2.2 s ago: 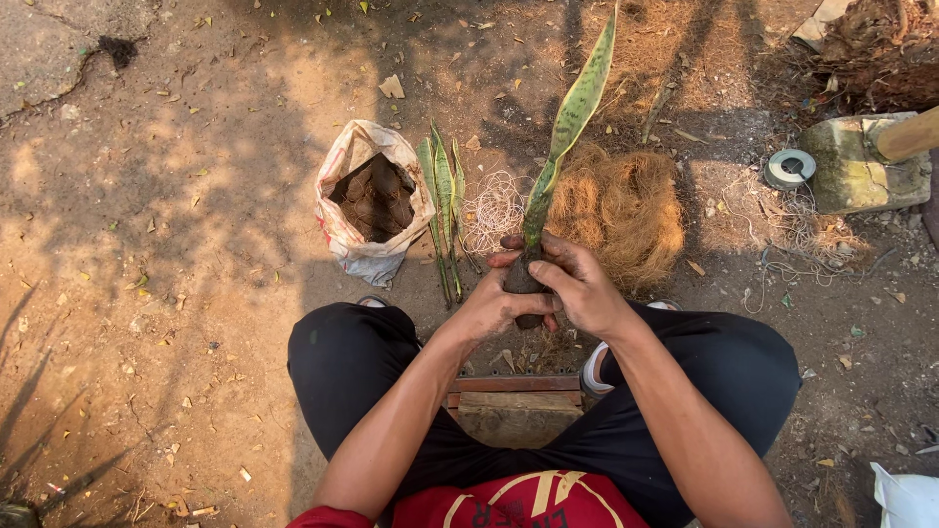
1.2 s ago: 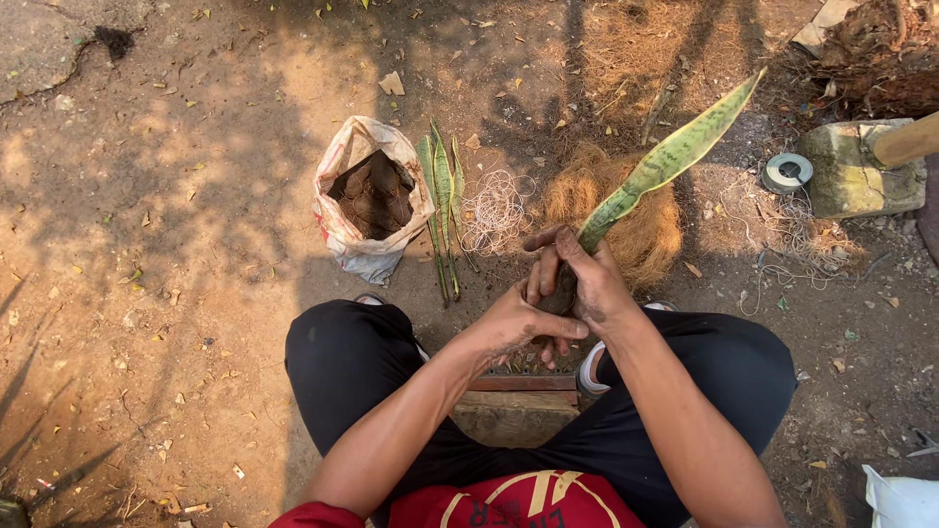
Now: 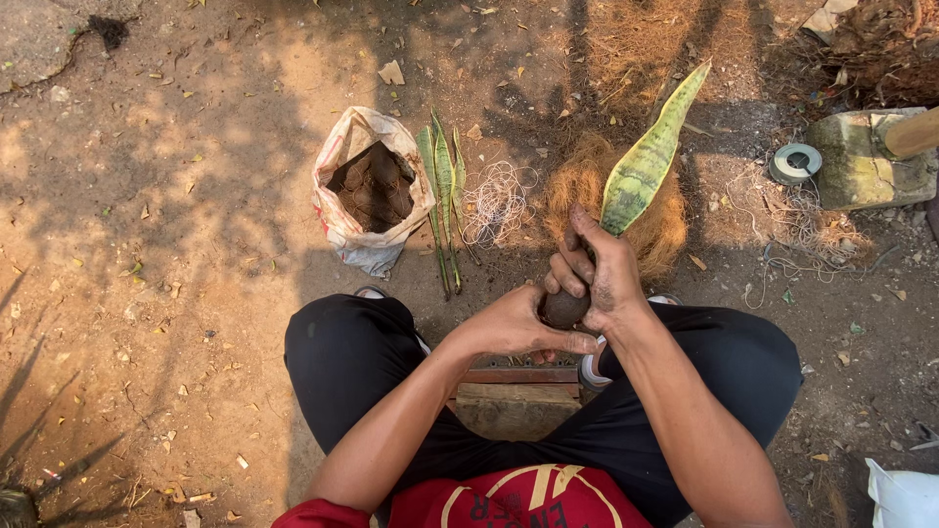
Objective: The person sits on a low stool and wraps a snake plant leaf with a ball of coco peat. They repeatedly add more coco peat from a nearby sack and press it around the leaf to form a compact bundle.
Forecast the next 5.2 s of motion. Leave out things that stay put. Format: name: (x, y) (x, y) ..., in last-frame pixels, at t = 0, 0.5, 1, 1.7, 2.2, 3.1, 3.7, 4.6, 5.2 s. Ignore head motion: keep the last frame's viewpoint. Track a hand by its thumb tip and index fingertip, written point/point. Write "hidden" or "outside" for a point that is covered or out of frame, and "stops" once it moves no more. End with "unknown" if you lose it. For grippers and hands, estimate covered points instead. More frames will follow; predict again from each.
snake plant leaf with coco peat ball: (624, 205) (620, 201) (603, 191) (615, 185) (580, 201) (434, 200) (405, 224) (410, 211) (421, 206)
left hand: (589, 344)/(570, 339) (586, 326)/(572, 338) (573, 292)/(575, 322) (573, 279)/(562, 310) (585, 318)/(571, 313) (490, 216)/(508, 227) (455, 211)/(473, 242) (447, 218)/(468, 240) (445, 210)/(467, 230)
right hand: (581, 204)/(568, 238) (580, 200)/(567, 234) (581, 198)/(566, 234) (587, 203)/(572, 237) (546, 232)/(520, 232) (503, 303)/(517, 264) (501, 305)/(509, 282) (494, 292)/(504, 271) (506, 294)/(520, 267)

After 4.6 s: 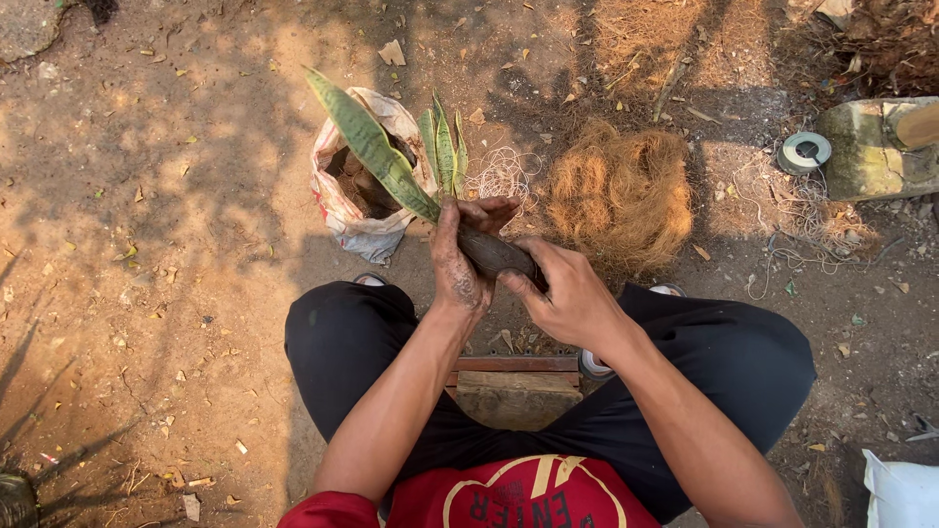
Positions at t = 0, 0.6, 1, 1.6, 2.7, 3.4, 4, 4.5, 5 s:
snake plant leaf with coco peat ball: (412, 195) (424, 189) (419, 206) (428, 207) (421, 196) (421, 192) (393, 213) (406, 207) (405, 205)
left hand: (451, 202)/(472, 226) (449, 194)/(471, 215) (435, 195)/(461, 224) (444, 201)/(468, 219) (459, 197)/(476, 219) (470, 195)/(487, 209) (429, 198)/(450, 228) (447, 202)/(466, 233) (452, 202)/(471, 235)
right hand: (500, 281)/(509, 259) (511, 283)/(526, 254) (509, 297)/(524, 244) (514, 299)/(530, 243) (503, 291)/(531, 276) (516, 288)/(533, 259) (514, 294)/(530, 278) (510, 308)/(532, 279) (502, 290)/(524, 258)

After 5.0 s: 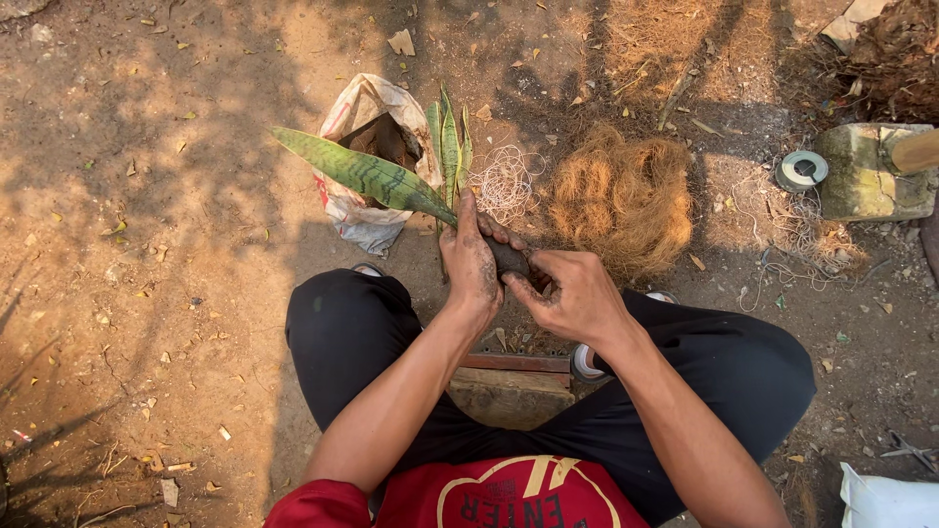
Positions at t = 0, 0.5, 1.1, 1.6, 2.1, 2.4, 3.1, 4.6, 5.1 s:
snake plant leaf with coco peat ball: (414, 194) (425, 181) (443, 175) (462, 199) (470, 188) (466, 197) (479, 196) (610, 168) (598, 159)
left hand: (462, 193)/(479, 228) (471, 185)/(481, 220) (489, 188)/(511, 229) (532, 209)/(563, 237) (534, 209)/(552, 192) (547, 221)/(551, 197) (539, 215)/(543, 186) (513, 199)/(538, 192) (510, 204)/(542, 198)
right hand: (509, 285)/(531, 254) (521, 308)/(537, 268) (520, 336)/(519, 285) (517, 289)/(533, 270) (524, 285)/(539, 262) (532, 264)/(546, 245) (529, 254)/(538, 254) (590, 203)/(577, 242) (580, 210)/(563, 207)

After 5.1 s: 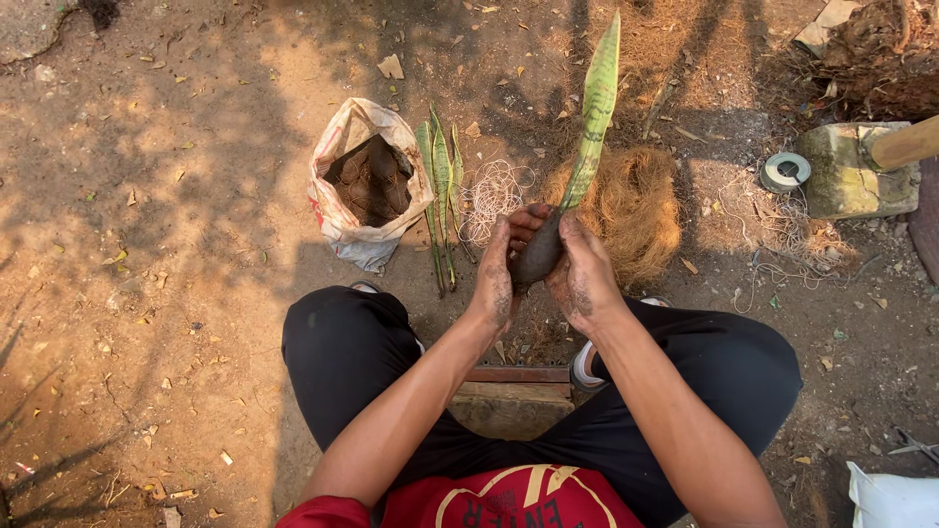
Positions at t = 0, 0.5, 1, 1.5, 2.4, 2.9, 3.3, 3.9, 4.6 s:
snake plant leaf with coco peat ball: (581, 173) (605, 197) (621, 174) (602, 186) (598, 194) (586, 194) (574, 196) stops
left hand: (501, 218)/(532, 212) (521, 264)/(540, 210) (580, 270)/(562, 228) (584, 299)/(560, 297) (582, 300)/(572, 291) (542, 252)/(572, 285) (537, 245)/(568, 279) (542, 251)/(565, 286) (559, 259)/(572, 273)
right hand: (566, 220)/(550, 219) (585, 214)/(568, 244) (609, 207)/(565, 210) (565, 238)/(551, 239) (554, 252)/(538, 234) (559, 246)/(536, 228) (557, 250)/(532, 237) (564, 239)/(533, 239) (556, 232)/(538, 240)

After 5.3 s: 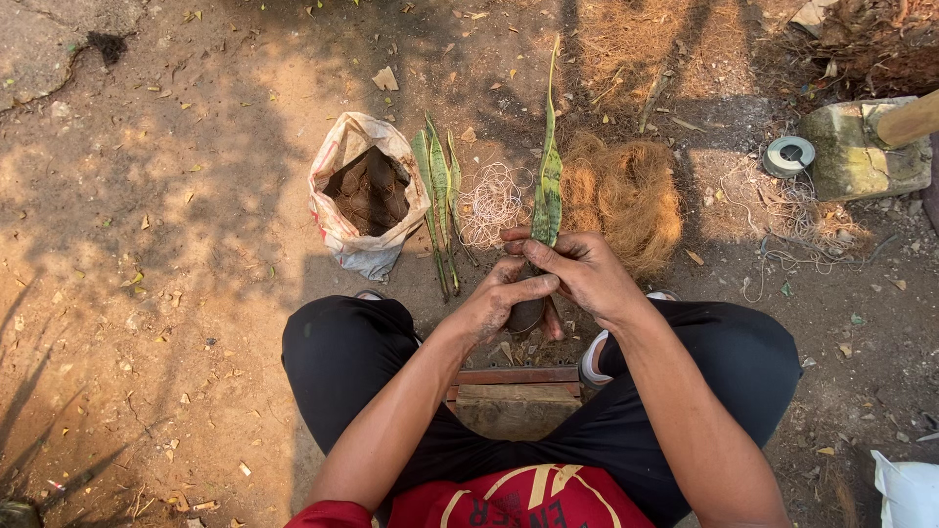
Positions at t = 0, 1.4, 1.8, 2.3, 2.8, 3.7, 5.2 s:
snake plant leaf with coco peat ball: (547, 208) (456, 199) (484, 165) (556, 178) (535, 175) (528, 182) (519, 183)
left hand: (551, 281)/(561, 284) (480, 208)/(498, 230) (486, 215)/(509, 205) (492, 211)/(485, 209) (487, 217)/(517, 220) (499, 227)/(536, 231) (502, 232)/(525, 274)
right hand: (531, 245)/(515, 257) (513, 249)/(529, 228) (514, 230)/(534, 217) (523, 226)/(526, 238) (521, 243)/(517, 238) (536, 235)/(522, 242) (534, 245)/(520, 247)

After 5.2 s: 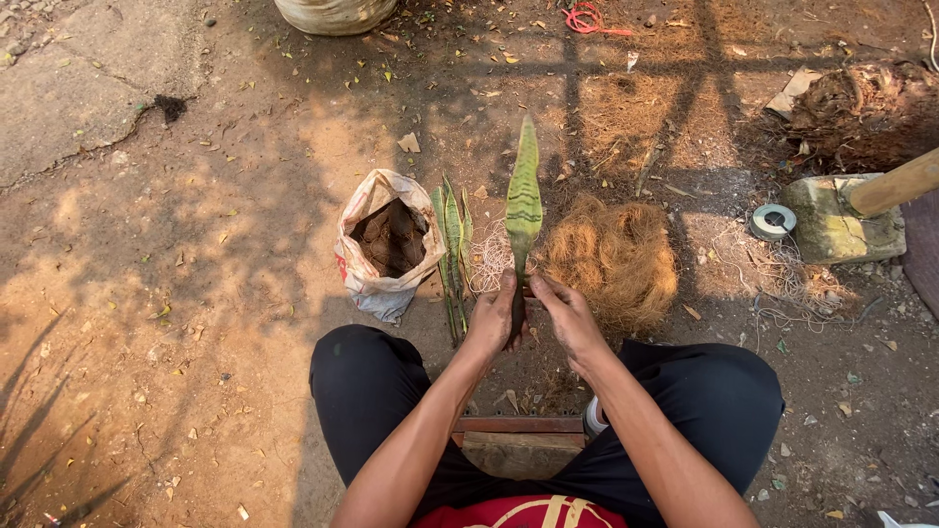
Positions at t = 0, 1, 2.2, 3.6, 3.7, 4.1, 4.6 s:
snake plant leaf with coco peat ball: (522, 235) (529, 246) (527, 236) (485, 262) (485, 262) (480, 264) (477, 262)
left hand: (506, 275)/(526, 315) (489, 273)/(539, 299) (500, 276)/(531, 290) (523, 283)/(521, 299) (528, 285)/(523, 298) (531, 294)/(522, 292) (533, 294)/(522, 285)
right hand: (534, 289)/(522, 291) (525, 296)/(517, 293) (542, 283)/(527, 288) (528, 320)/(550, 292) (538, 322)/(547, 301) (549, 323)/(560, 282) (545, 323)/(557, 285)

